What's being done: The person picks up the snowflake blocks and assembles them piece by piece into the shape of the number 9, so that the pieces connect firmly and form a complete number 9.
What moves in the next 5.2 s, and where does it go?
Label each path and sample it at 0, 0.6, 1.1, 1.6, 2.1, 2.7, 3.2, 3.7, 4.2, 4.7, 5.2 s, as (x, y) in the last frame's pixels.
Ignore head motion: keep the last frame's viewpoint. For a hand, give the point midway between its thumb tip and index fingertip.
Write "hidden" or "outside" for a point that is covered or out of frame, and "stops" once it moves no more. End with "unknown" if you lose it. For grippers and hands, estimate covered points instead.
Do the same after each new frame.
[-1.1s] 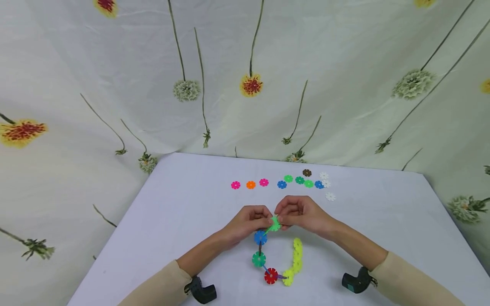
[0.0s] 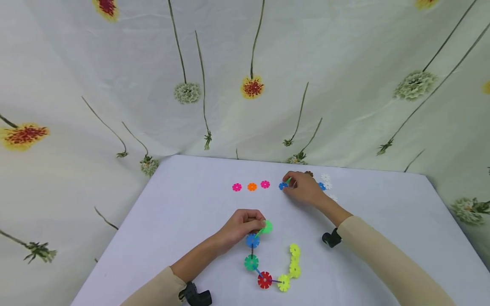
multicolored snowflake block assembly: (269, 261) (270, 260) (271, 259) (272, 259) (273, 260) (275, 261) (277, 263) (286, 268) (282, 263) stops
blue snowflake block: (283, 186) (283, 185) (284, 194) (284, 211) (283, 223) (280, 225) (278, 227) (285, 231) (281, 228) stops
left hand: (256, 225) (256, 224) (257, 223) (258, 224) (258, 224) (259, 225) (261, 227) (266, 232) (263, 228) stops
right hand: (274, 186) (273, 186) (276, 192) (276, 209) (276, 222) (272, 226) (271, 228) (276, 232) (311, 205) (321, 196) (320, 197)

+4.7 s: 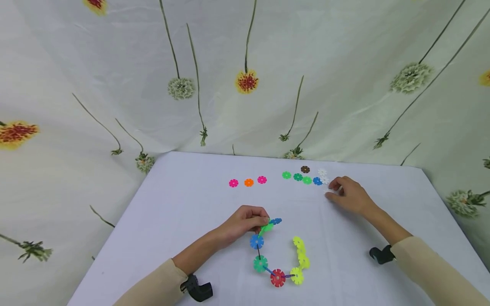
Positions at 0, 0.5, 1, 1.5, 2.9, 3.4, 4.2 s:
multicolored snowflake block assembly: (277, 256) (278, 256) (278, 256) (277, 256) (279, 254) (287, 253) (277, 253)
white snowflake block: (328, 191) (328, 191) (311, 202) (295, 213) (285, 220) (285, 219) (280, 224)
left hand: (258, 223) (259, 223) (259, 223) (259, 223) (261, 224) (263, 226) (270, 219)
right hand: (318, 192) (317, 192) (301, 201) (286, 209) (276, 217) stops

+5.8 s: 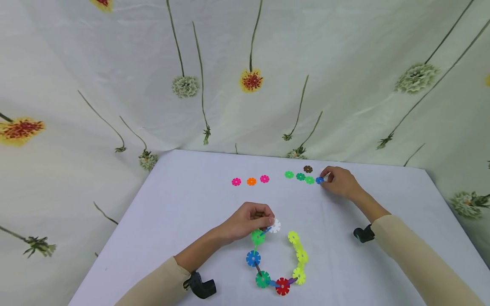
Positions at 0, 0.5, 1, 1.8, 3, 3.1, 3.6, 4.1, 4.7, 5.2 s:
multicolored snowflake block assembly: (277, 258) (278, 258) (281, 256) (281, 254) (287, 254) (284, 254) (285, 251) (280, 250) stops
blue snowflake block: (319, 180) (316, 186) (306, 201) (290, 219) (287, 222) (287, 222) (284, 219) stops
right hand: (311, 181) (309, 186) (299, 201) (285, 222) (282, 225) (281, 223) (298, 197) (299, 180) stops

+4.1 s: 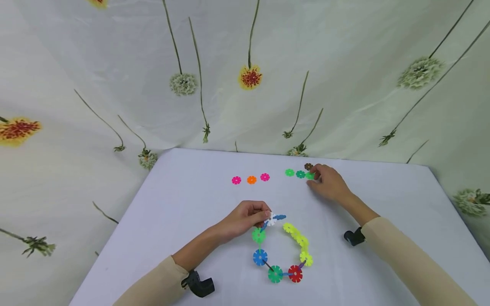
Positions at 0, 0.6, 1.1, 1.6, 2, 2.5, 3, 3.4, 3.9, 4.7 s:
light green snowflake block: (310, 176) (309, 176) (309, 177) (308, 179) (309, 188) stops
right hand: (299, 178) (299, 179) (301, 180) (299, 179) (299, 188) (282, 217) (280, 219) (279, 217) (277, 217) (278, 221)

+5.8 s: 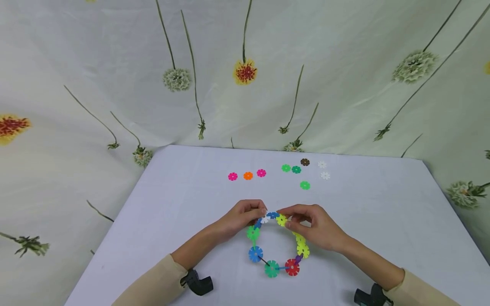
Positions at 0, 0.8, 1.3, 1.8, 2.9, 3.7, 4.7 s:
blue snowflake block: (258, 224) (256, 222) (260, 220) (253, 218) (260, 224) (257, 237) (251, 237)
white snowflake block: (266, 218) (264, 218) (267, 214) (260, 212) (267, 219) (260, 228) (254, 227)
blue snowflake block: (273, 215) (272, 214) (274, 211) (267, 209) (274, 216) (267, 220) (261, 220)
right hand: (271, 220) (269, 220) (273, 215) (277, 215) (273, 217) (269, 215) (296, 185)

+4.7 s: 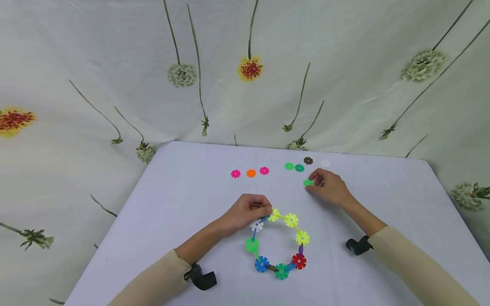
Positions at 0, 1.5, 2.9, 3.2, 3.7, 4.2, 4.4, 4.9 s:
multicolored snowflake block assembly: (277, 243) (278, 245) (278, 255) (276, 252) (271, 252) stops
light green snowflake block: (308, 183) (291, 205) (284, 220) (284, 218) (278, 218) stops
right hand: (299, 184) (283, 205) (279, 221) (280, 214) (291, 181) (290, 167) stops

